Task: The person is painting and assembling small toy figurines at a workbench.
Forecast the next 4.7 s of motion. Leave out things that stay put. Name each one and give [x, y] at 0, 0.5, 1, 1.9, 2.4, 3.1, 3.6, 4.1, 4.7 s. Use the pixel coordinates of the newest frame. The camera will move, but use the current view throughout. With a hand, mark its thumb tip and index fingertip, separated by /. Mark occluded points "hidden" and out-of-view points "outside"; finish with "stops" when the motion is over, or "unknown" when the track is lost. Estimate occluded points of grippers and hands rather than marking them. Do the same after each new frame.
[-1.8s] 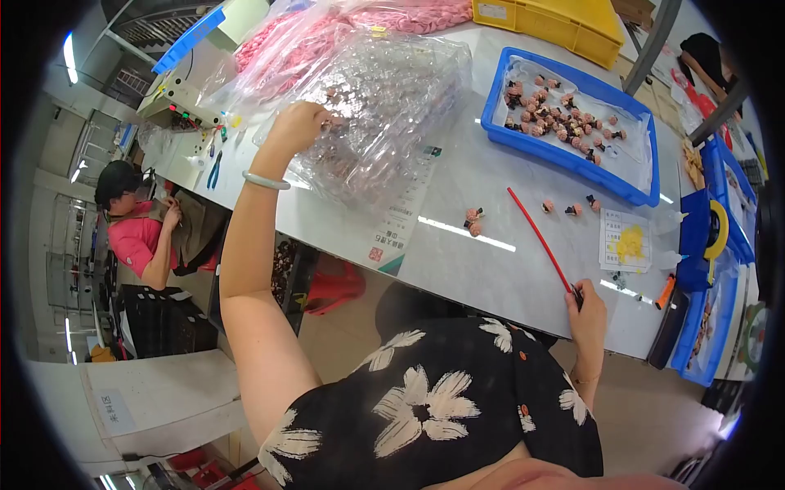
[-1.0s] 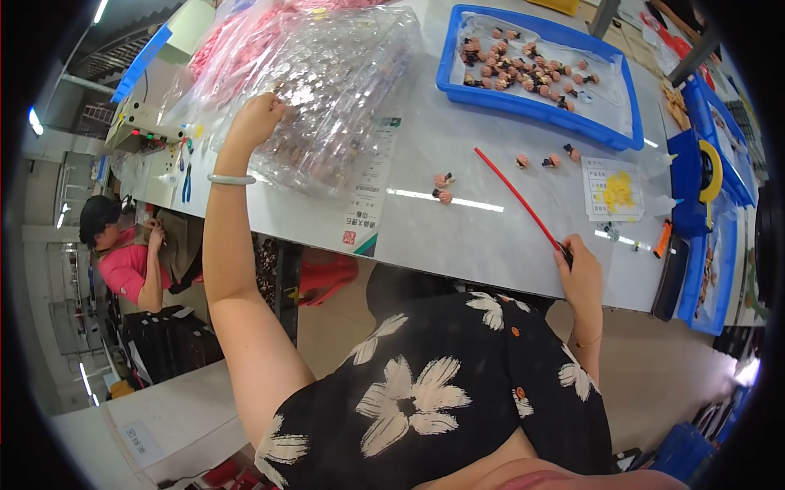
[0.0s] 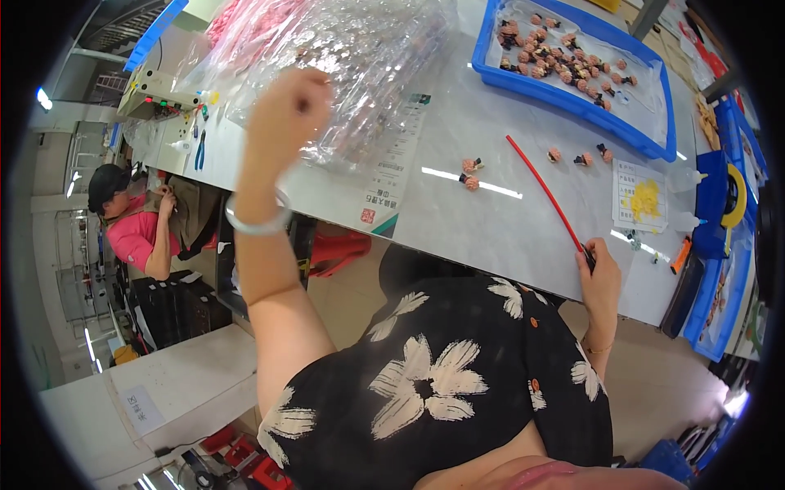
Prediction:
black craft knife: [590, 258] [597, 270] [604, 281] [604, 274] [591, 276] [581, 269] [583, 259] [598, 256] [676, 200]
pink-haired figurine: hidden hidden hidden [408, 221] [522, 231] [546, 259] [553, 252] [554, 243] [551, 244]
left hand: [322, 91]/[323, 87] [466, 186]/[475, 164] [256, 53]/[253, 50] [394, 215]/[411, 202] [525, 252]/[527, 209] [540, 269]/[554, 251] [546, 262]/[559, 243] [550, 257]/[560, 230] [547, 265]/[557, 231]

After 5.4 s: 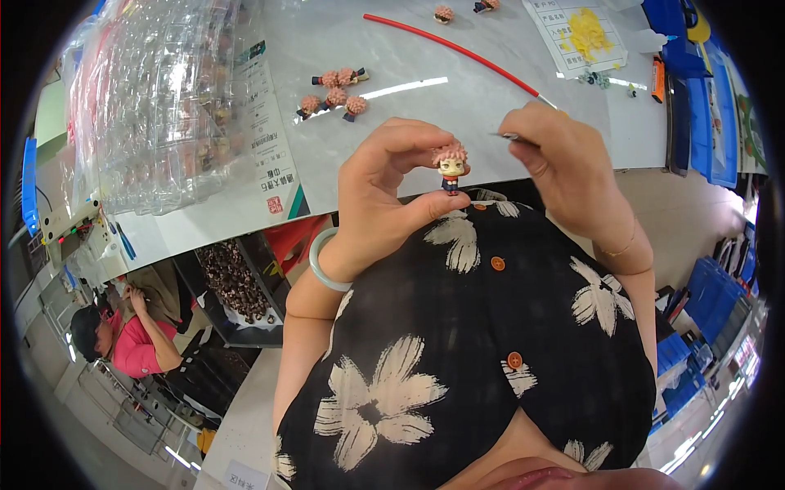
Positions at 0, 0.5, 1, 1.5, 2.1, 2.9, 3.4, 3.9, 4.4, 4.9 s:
black craft knife: [520, 138] [481, 167] [476, 168] [472, 166] [487, 167] [464, 165] [467, 159] [473, 157] stops
left hand: [462, 200]/[445, 137] [463, 208]/[435, 154] [461, 208]/[432, 162] [460, 203]/[429, 160] [464, 209]/[432, 158] [456, 205]/[422, 150] [449, 195]/[421, 151] [459, 196]/[425, 143] [461, 195]/[427, 144] [469, 204]/[439, 155]
right hand: [512, 144]/[505, 128] [457, 174]/[489, 169] [458, 174]/[482, 163] [457, 171]/[482, 166] [466, 174]/[476, 152] [463, 173]/[451, 130] [465, 165]/[456, 128] [469, 164]/[460, 127] [480, 160]/[477, 135] [479, 160]/[488, 161]

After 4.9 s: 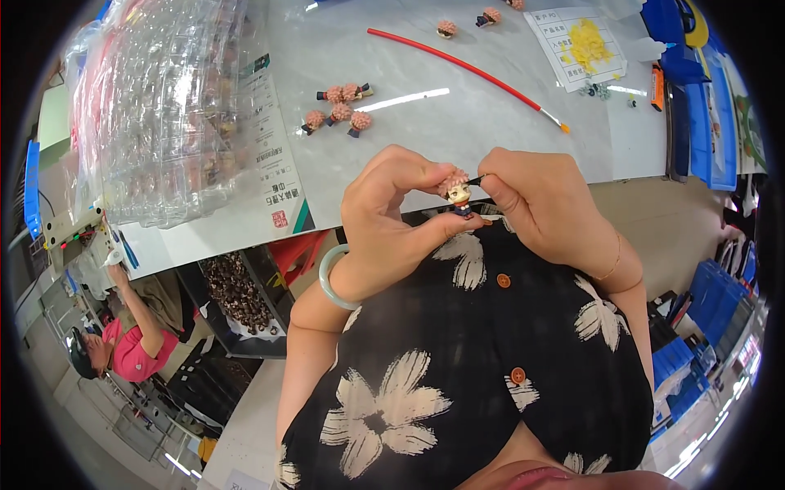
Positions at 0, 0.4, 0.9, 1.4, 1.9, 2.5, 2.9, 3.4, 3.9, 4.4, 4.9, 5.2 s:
red paintbrush: [476, 70] [476, 70] [476, 70] [476, 70] [585, 77] [461, 90] [481, 67] stops
black craft knife: [481, 181] [489, 183] [477, 185] [541, 122] [586, 128] [550, 138] [497, 167] [479, 176] [480, 178] [484, 177] [495, 170] [549, 111]
pink-haired figurine: [457, 194] [452, 192] [451, 195] [443, 193] [439, 169] [454, 172] [454, 174] [454, 181] [458, 186] [459, 184] [462, 179] [435, 153]
left hand: [474, 224]/[444, 175] [467, 222]/[438, 174] [465, 226]/[438, 178] [455, 219]/[428, 175] [454, 192]/[430, 154] [467, 198]/[447, 155] [469, 202]/[444, 157] [458, 206]/[443, 165] [473, 209]/[449, 169] [465, 212]/[446, 167] [474, 203]/[450, 163] [449, 179]/[422, 134]
right hand: [485, 180]/[493, 180] [490, 181]/[498, 173] [478, 186]/[487, 175] [506, 130]/[517, 115] [543, 123]/[545, 121] [528, 132]/[535, 127] [489, 168]/[497, 158] [466, 185]/[491, 174] [469, 187]/[496, 181] [471, 188]/[498, 178] [479, 180]/[504, 169] [530, 109]/[544, 96]

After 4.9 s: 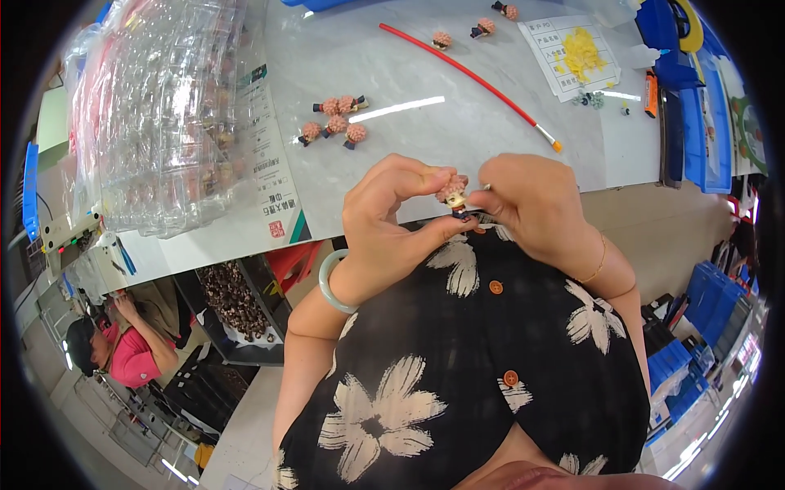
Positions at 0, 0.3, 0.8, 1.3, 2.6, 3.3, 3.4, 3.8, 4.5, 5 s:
red paintbrush: [477, 78] [477, 78] [603, 125] [463, 90] stops
black craft knife: [488, 187] [543, 124] [539, 153] [497, 165] [465, 203] [464, 203] [464, 202] [467, 198] [479, 191] [486, 195]
pink-haired figurine: [455, 197] [428, 171] [449, 184] [434, 195] [440, 206] [439, 209] [439, 209] [444, 206] [449, 196] [453, 201]
left hand: [467, 221]/[443, 182] [442, 196]/[416, 152] [462, 206]/[440, 168] [447, 219]/[421, 182] [453, 227]/[426, 195] [451, 231]/[425, 196] [451, 233]/[425, 197] [457, 230]/[432, 191] [459, 227]/[429, 195] [456, 231]/[437, 184]
right hand: [472, 198]/[497, 186] [524, 122]/[539, 109] [514, 140]/[513, 132] [491, 161]/[499, 155] [449, 213]/[471, 199] [448, 215]/[472, 199] [447, 217]/[473, 202] [452, 212]/[483, 200] [468, 208]/[495, 197] [463, 212]/[495, 196]

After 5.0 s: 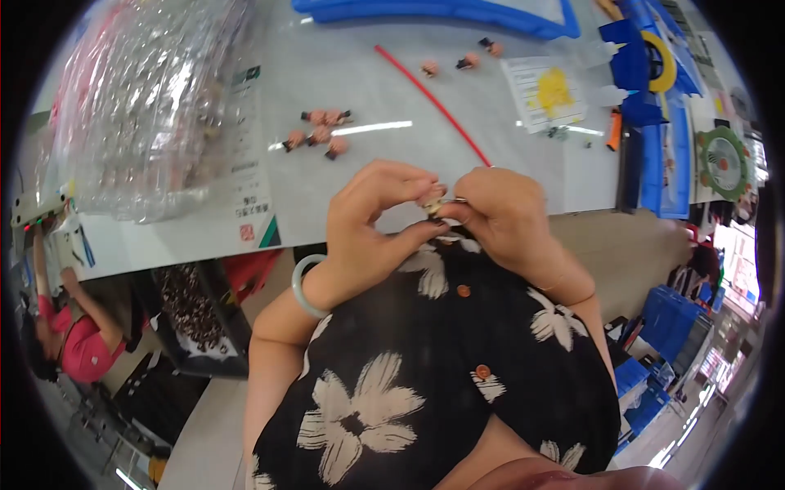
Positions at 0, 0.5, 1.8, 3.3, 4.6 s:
black craft knife: [457, 201] [446, 216] [442, 205] [459, 204] [458, 209]
pink-haired figurine: [432, 203] [424, 218] [413, 217] [426, 208] [439, 215]
left hand: [432, 228]/[422, 188] [428, 238]/[416, 205] [421, 236]/[404, 202] [433, 234]/[419, 190] [442, 236]/[431, 202]
right hand: [439, 213]/[465, 202] [431, 225]/[455, 215] [431, 208]/[451, 196] [444, 211]/[460, 201] [447, 214]/[464, 211]

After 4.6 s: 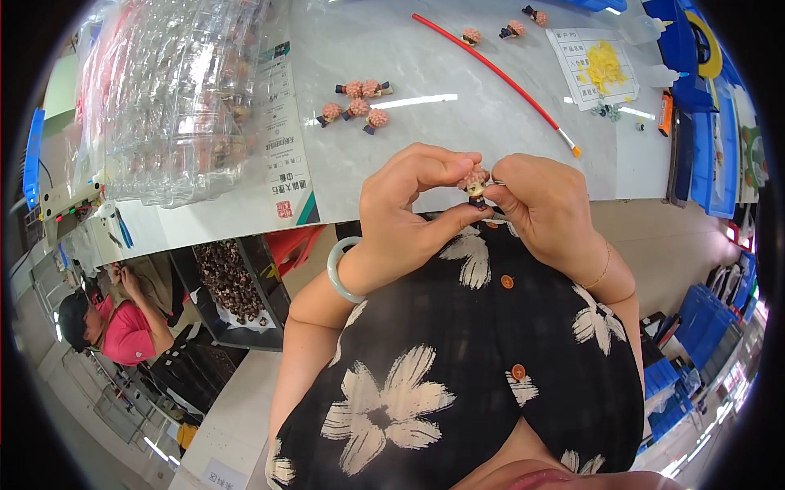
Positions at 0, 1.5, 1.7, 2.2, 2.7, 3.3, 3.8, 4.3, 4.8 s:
red paintbrush: [505, 78] [505, 78] [505, 78] [624, 174] [474, 95] stops
black craft knife: [497, 183] [531, 137] [546, 110] [583, 185] [514, 128] [491, 186] [488, 194] [494, 186] [551, 191]
pink-haired figurine: [475, 187] [456, 176] [449, 173] [477, 188] [448, 186] [470, 188] [467, 194] [476, 188] outside
left hand: [478, 212]/[465, 172] [467, 203]/[450, 159] [459, 199]/[441, 151] [483, 209]/[471, 166] [457, 210]/[437, 169] [476, 207]/[463, 173] [472, 214]/[459, 182] [481, 211]/[471, 173] outside
right hand: [484, 187]/[504, 185] [507, 141]/[531, 135] [541, 118]/[552, 106] [566, 158]/[564, 148] [519, 139]/[526, 134] [477, 191]/[500, 189] [481, 198]/[498, 194] [492, 196]/[512, 188] [538, 200]/[555, 194]

